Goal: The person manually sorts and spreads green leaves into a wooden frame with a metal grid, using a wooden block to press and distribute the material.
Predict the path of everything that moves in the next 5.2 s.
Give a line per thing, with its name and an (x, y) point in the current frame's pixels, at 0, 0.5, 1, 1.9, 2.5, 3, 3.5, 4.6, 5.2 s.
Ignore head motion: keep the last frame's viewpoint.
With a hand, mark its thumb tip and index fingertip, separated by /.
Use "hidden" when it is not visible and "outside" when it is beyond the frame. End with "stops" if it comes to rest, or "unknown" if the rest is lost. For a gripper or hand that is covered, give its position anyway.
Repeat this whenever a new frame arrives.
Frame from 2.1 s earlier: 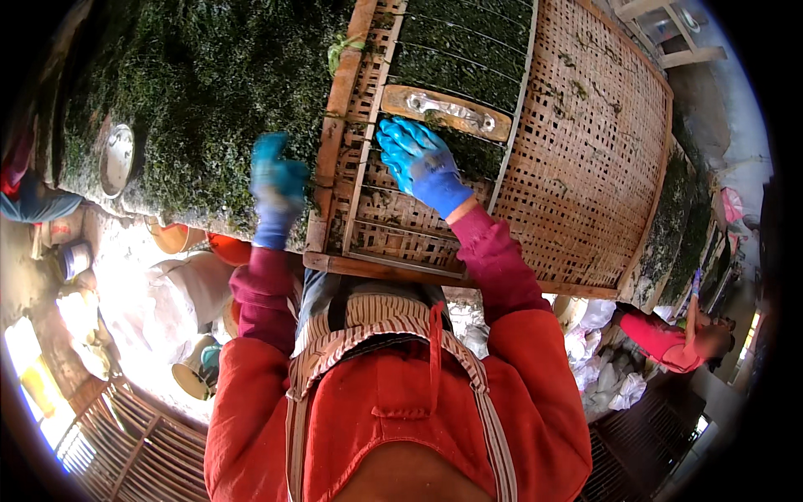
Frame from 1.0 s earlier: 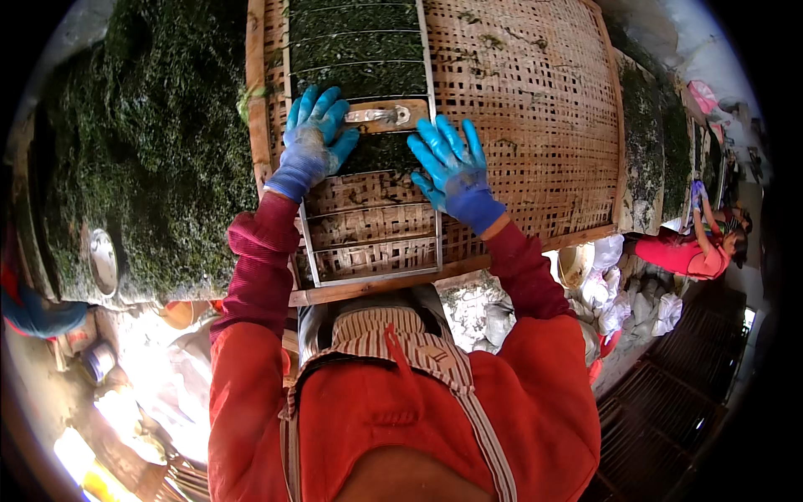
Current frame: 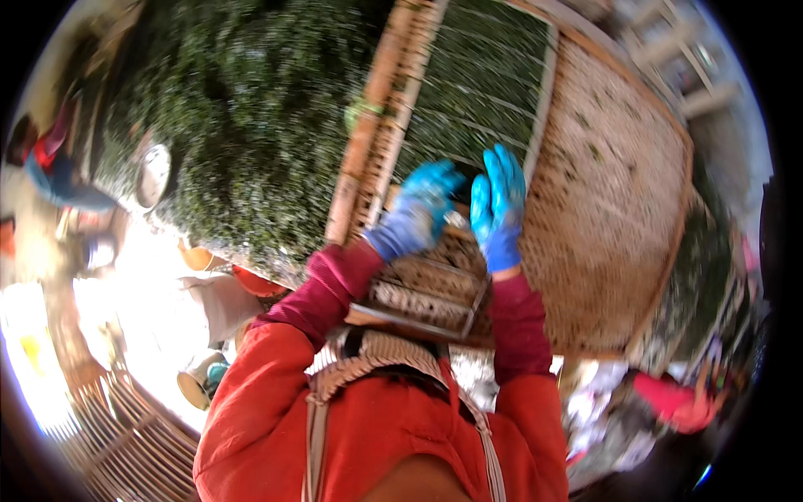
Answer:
bunch of green leaves: hidden hidden (222, 102) (222, 24) (237, 14) (266, 129) (400, 224) (424, 236) (424, 236)
left hand: (437, 217)/(454, 197) (268, 111)/(227, 96) (247, 100)/(253, 96) (190, 27)/(192, 9) (271, 78)/(275, 68) (236, 145)/(294, 136) (331, 172)/(346, 160) (271, 219)/(242, 208) (194, 234)/(187, 221)
right hand: (477, 180)/(486, 156) (488, 183)/(489, 166) (493, 184)/(496, 168) (230, 29)/(236, 30) outside (228, 194)/(236, 168) (453, 239)/(447, 241) (458, 264)/(458, 242) (461, 264)/(459, 243)

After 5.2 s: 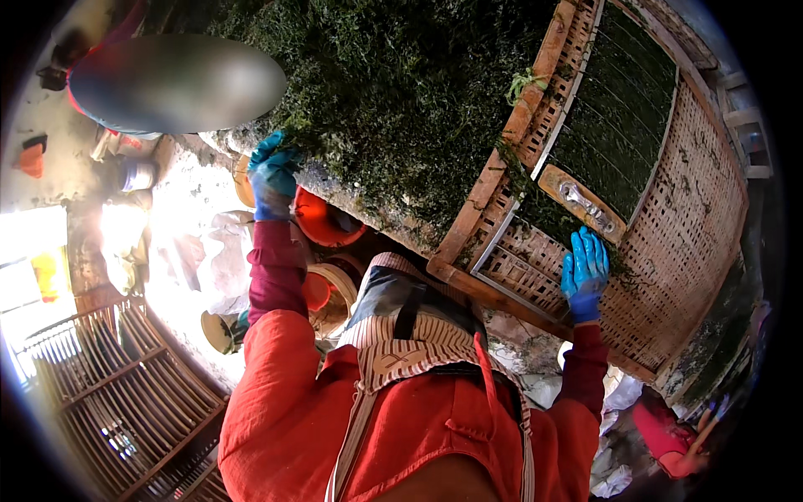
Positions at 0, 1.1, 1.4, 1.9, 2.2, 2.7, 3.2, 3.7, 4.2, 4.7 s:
bunch of green leaves: (552, 218) (546, 212) (566, 229) (565, 228) (582, 240) (556, 219) stops
left hand: (288, 158)/(284, 141) (508, 225)/(518, 202) (492, 202)/(517, 148) (578, 264)/(594, 262) (539, 237)/(568, 216) (504, 221)/(514, 194) (363, 159)/(360, 143) (335, 152)/(334, 142) (326, 120)/(323, 93) (555, 209)/(581, 202)
right hand: (573, 254)/(577, 234) (551, 242)/(561, 226) (523, 218)/(531, 199) (506, 236)/(512, 211) (521, 231)/(534, 213) (577, 258)/(592, 245) (579, 259)/(593, 244) (578, 257)/(591, 240) (577, 257)/(591, 241) (595, 271)/(612, 261)

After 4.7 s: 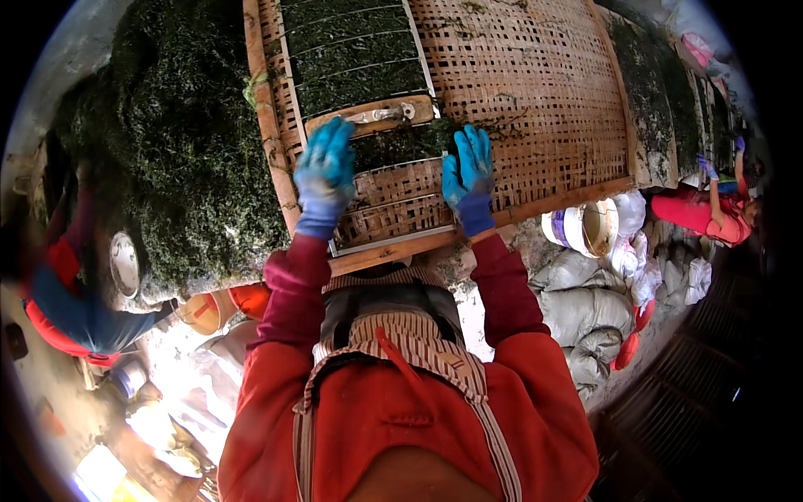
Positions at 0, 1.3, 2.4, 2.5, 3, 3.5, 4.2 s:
wooden block with metal handle: (370, 118) (370, 118) (370, 118) (370, 118) (378, 116) (357, 120) (373, 158)
bunch of green leaves: (386, 147) (370, 154) (406, 146) (375, 153) (375, 153) hidden hidden
left hand: (348, 149)/(353, 125) (437, 183)/(435, 168) (336, 187)/(312, 154) (347, 203)/(332, 168) (353, 130)/(341, 104) (318, 123)/(301, 104) (227, 150)/(190, 116)
right hand: (451, 155)/(456, 132) (430, 117)/(420, 101) (347, 172)/(335, 163) (389, 135)/(400, 109) (443, 126)/(451, 92) (471, 61)/(468, 47) (397, 112)/(393, 95)

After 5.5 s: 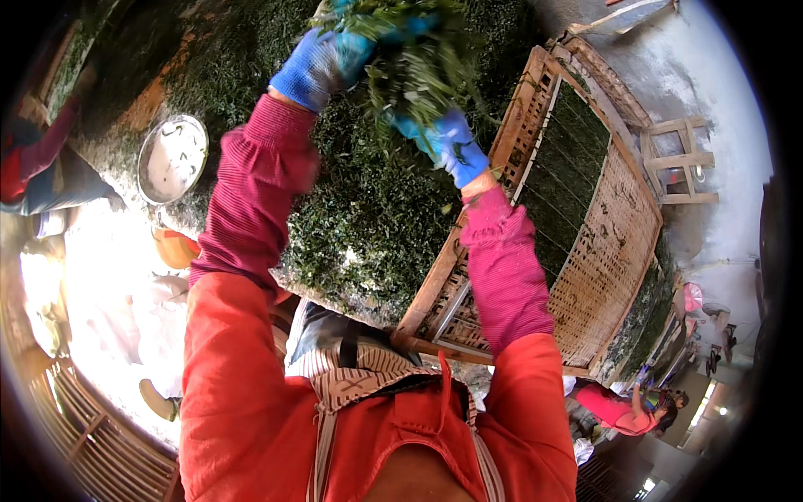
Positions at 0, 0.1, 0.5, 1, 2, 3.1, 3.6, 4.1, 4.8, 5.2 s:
bunch of green leaves: (417, 56) (372, 100) (437, 100) (480, 39) (418, 331) (473, 299) stops
left hand: (382, 50)/(392, 22) (327, 76)/(311, 54) (348, 110)/(326, 70) (418, 85)/(420, 82) (427, 297)/(441, 297) (466, 327)/(477, 305) (318, 244)/(304, 229) (326, 211)/(327, 200) (478, 302)/(493, 299) (472, 327)/(487, 306)
right hand: (411, 115)/(401, 103) (406, 122)/(398, 121) (449, 81)/(441, 80) outside (440, 355)/(427, 346) (487, 328)/(491, 310) (488, 324)/(492, 308) (489, 325)/(493, 310) (526, 318)/(542, 308) (482, 328)/(489, 313)

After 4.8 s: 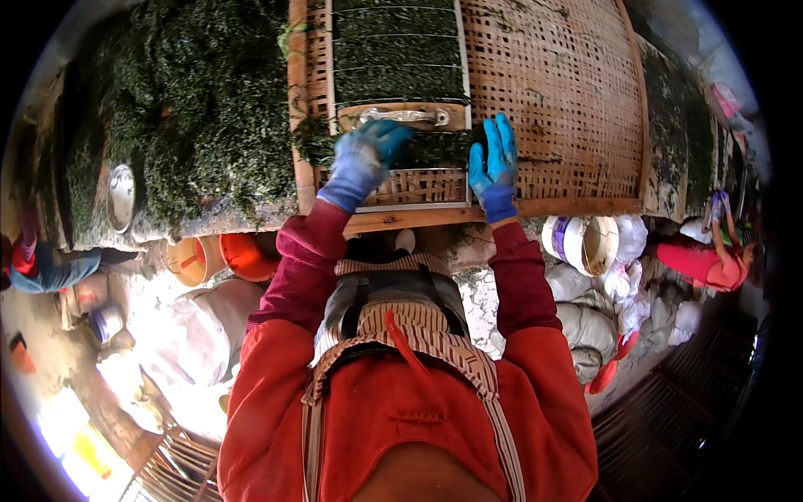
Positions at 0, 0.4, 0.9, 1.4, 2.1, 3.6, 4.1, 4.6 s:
bunch of green leaves: (412, 149) (403, 151) (391, 153) (416, 152) (399, 152) (410, 151) stops
left hand: (382, 149)/(400, 137) (398, 182)/(401, 148) (357, 184)/(357, 159) (340, 159)/(332, 149) (379, 178)/(372, 147) (381, 182)/(375, 153) (371, 169)/(367, 141) (391, 118)/(389, 108)
right hand: (478, 144)/(488, 121) (421, 180)/(412, 157) (415, 173)/(401, 149) (360, 185)/(353, 161) (409, 185)/(403, 159) (446, 166)/(450, 137) (394, 186)/(384, 157) (472, 173)/(476, 137)

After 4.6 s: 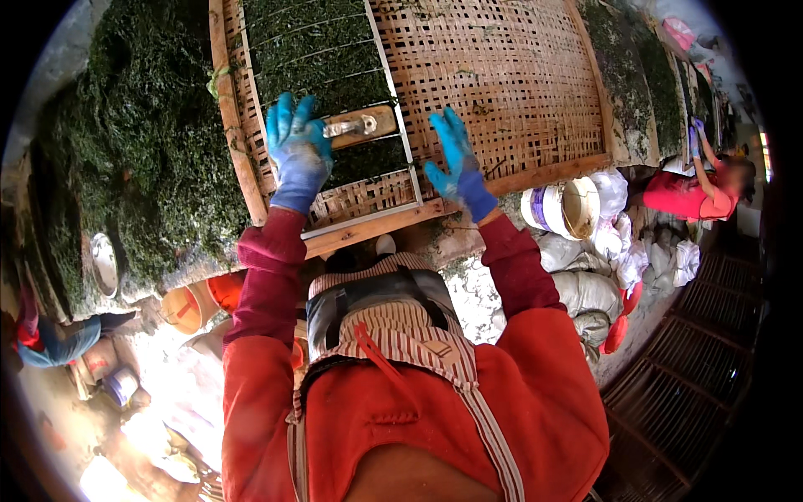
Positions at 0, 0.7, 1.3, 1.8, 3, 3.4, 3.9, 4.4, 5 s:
wooden block with metal handle: (339, 129) (348, 173) stops
bunch of green leaves: hidden hidden (179, 128) (178, 113) (149, 68) hidden (294, 243) (350, 197) (361, 198)
left hand: (327, 136)/(322, 126) (369, 173)/(361, 148) (184, 146)/(166, 137) (153, 149)/(152, 129) (172, 117)/(178, 113) (182, 165)/(180, 150) (258, 219)/(276, 204) (309, 188)/(257, 164) (358, 229)/(354, 203)
right hand: (421, 169)/(416, 133) (350, 132)/(347, 105) (373, 130)/(371, 115) (299, 126)/(300, 93) (79, 56)/(70, 74) unknown

